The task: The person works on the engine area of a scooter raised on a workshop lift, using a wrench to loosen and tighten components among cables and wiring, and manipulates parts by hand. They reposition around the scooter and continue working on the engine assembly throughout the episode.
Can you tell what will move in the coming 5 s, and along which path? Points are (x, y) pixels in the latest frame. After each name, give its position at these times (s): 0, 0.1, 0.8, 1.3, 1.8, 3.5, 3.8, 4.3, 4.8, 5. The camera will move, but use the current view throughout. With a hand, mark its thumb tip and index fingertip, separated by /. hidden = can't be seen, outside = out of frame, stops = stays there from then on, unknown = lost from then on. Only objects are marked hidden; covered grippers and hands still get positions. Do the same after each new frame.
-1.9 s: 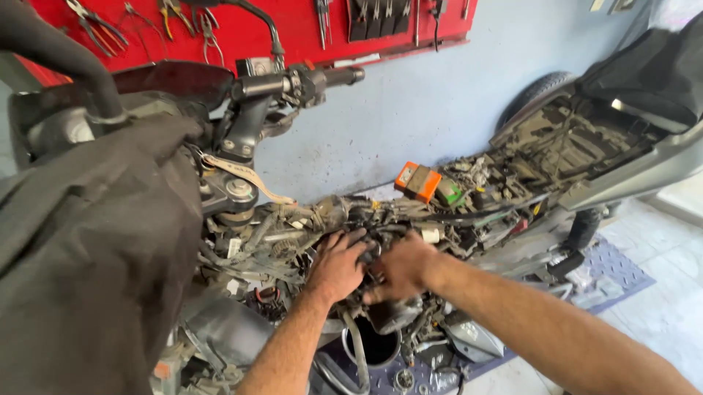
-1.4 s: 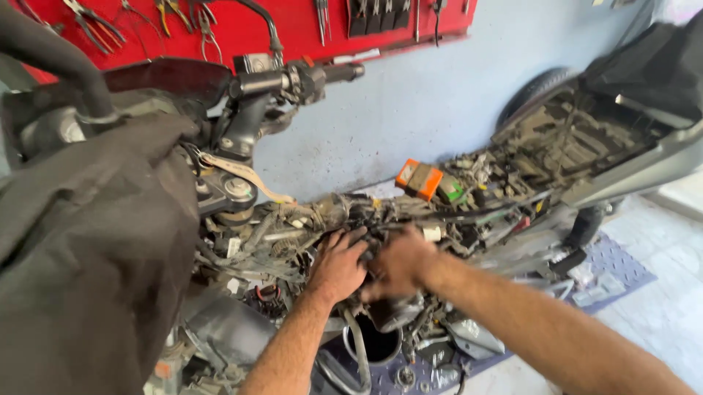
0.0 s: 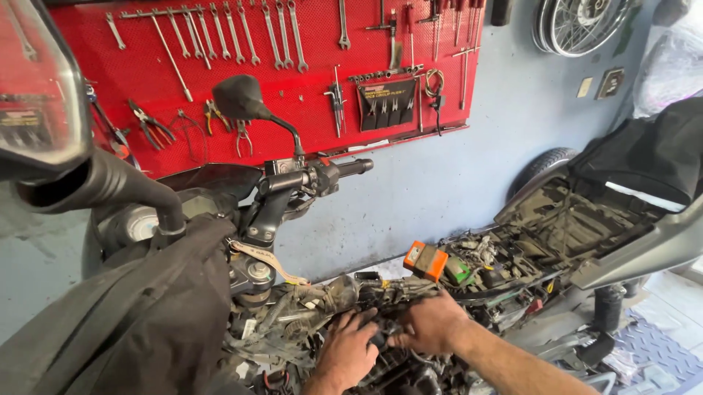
right hand: (384, 360)/(404, 348) (383, 364)/(405, 352) (384, 368)/(405, 346) (389, 363)/(408, 345) (379, 363)/(405, 350) outside/(701, 318) unknown

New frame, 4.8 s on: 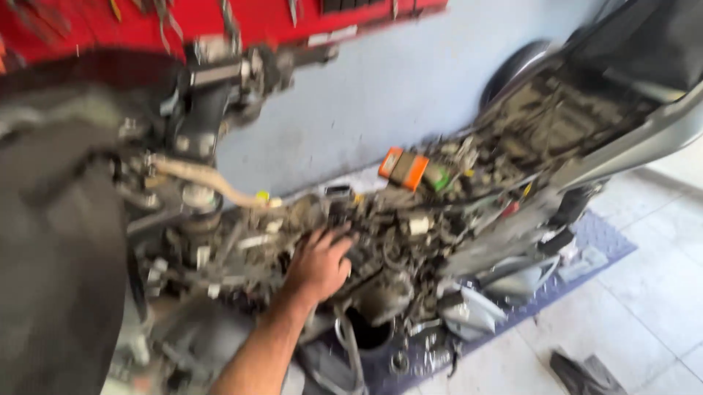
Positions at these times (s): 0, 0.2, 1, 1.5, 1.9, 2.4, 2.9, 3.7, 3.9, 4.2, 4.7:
left hand: (344, 259)/(354, 236) (341, 264)/(350, 241) (342, 263)/(347, 242) (343, 268)/(351, 249) (340, 262)/(348, 240) (340, 261)/(345, 240) (341, 264)/(352, 244) (337, 261)/(350, 241) (338, 261)/(345, 240) (338, 262)/(345, 241) (337, 266)/(340, 245)
right hand: (584, 347)/(579, 259) (427, 315)/(429, 268) (364, 279)/(389, 245) (356, 277)/(377, 250) (366, 288)/(381, 272) (367, 287)/(383, 256) (552, 271)/(539, 197) (357, 304)/(375, 272) (359, 285)/(372, 247) (358, 289)/(381, 259) (354, 272)/(379, 256)

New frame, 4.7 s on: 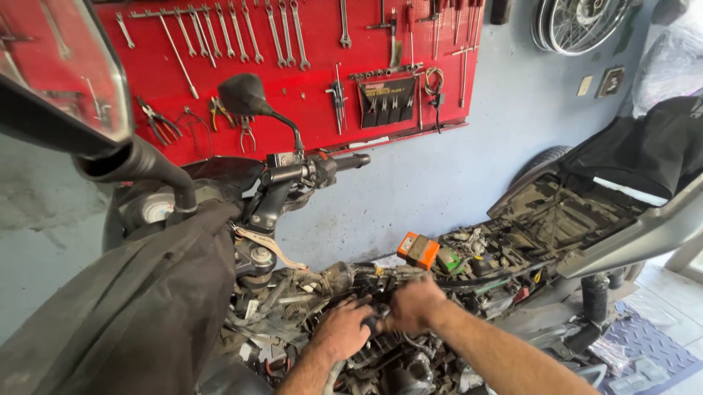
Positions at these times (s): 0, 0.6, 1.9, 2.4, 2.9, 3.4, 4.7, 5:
left hand: (362, 329)/(367, 312) (362, 328)/(368, 312) (364, 326)/(370, 307) (364, 328)/(367, 313) (363, 326)/(368, 307) (365, 330)/(370, 310) (353, 353)/(335, 349) (349, 351)/(335, 347)
right hand: (377, 331)/(400, 322) (375, 349)/(409, 338) (375, 358)/(397, 329) (372, 355)/(399, 329) (372, 354)/(407, 332) (372, 365)/(404, 342) (383, 327)/(387, 309) (385, 331)/(389, 310)

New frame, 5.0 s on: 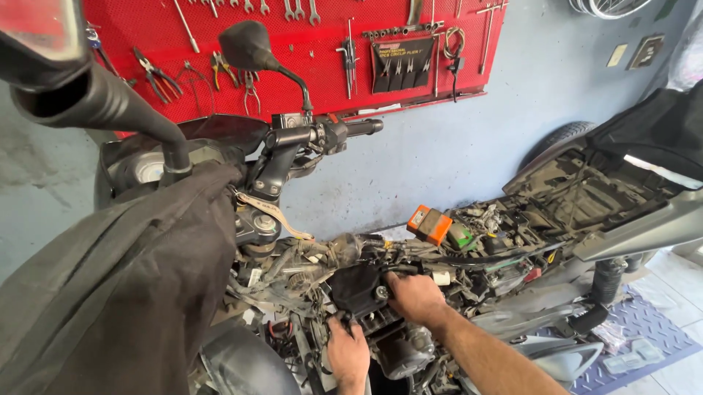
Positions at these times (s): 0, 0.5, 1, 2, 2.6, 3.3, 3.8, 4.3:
metal socket wrench: (384, 292) (387, 291) (386, 290) (385, 290) (385, 291) (383, 290) (418, 294) (469, 344)
right hand: (391, 305)/(396, 285) (390, 304)/(398, 285) (391, 303)/(394, 286) (390, 303)/(397, 284) (390, 304)/(396, 285) (388, 304)/(396, 284) (411, 312)/(420, 292) (461, 354)/(465, 335)

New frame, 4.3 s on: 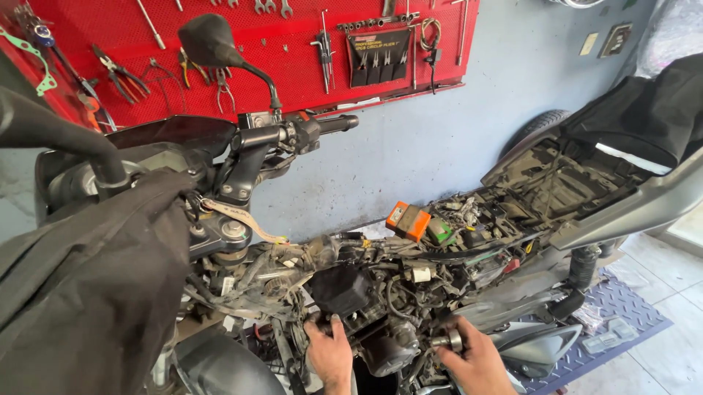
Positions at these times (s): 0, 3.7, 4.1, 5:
metal socket wrench: (448, 340) hidden (488, 140) (355, 170)

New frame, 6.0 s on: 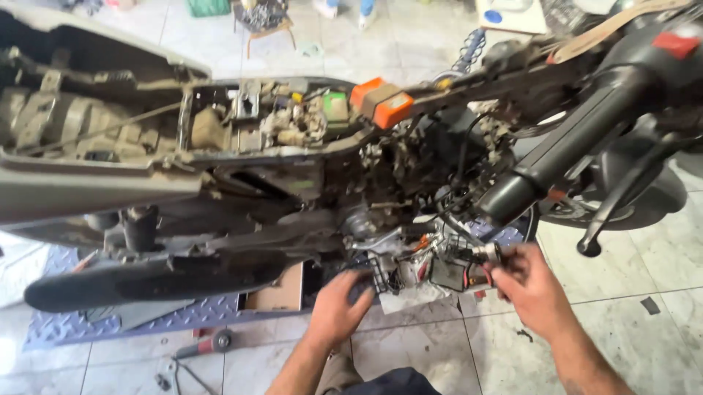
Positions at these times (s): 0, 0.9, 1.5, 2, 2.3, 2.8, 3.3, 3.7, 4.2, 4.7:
metal socket wrench: (492, 253) (498, 158) (496, 159) (495, 159) (499, 156) (495, 167) (494, 171) (493, 174) (496, 173) (484, 180)
black scooter handlebar assembly: (659, 71) (659, 71) outside outside outside outside outside stops
left hand: (369, 292)/(365, 273) (462, 146)/(450, 134) (616, 185)/(657, 166) outside outside outside (559, 153)/(568, 133) (481, 164)/(488, 150) (488, 157)/(491, 154) (486, 156)/(492, 152)
right hand: (496, 271)/(503, 254) (491, 164)/(496, 148) (481, 152)/(490, 135) (491, 164)/(501, 150) (494, 166)/(502, 149) (494, 176)/(498, 154) (495, 186)/(493, 176) (496, 192)/(494, 165) (497, 184)/(504, 166) (490, 194)/(494, 175)

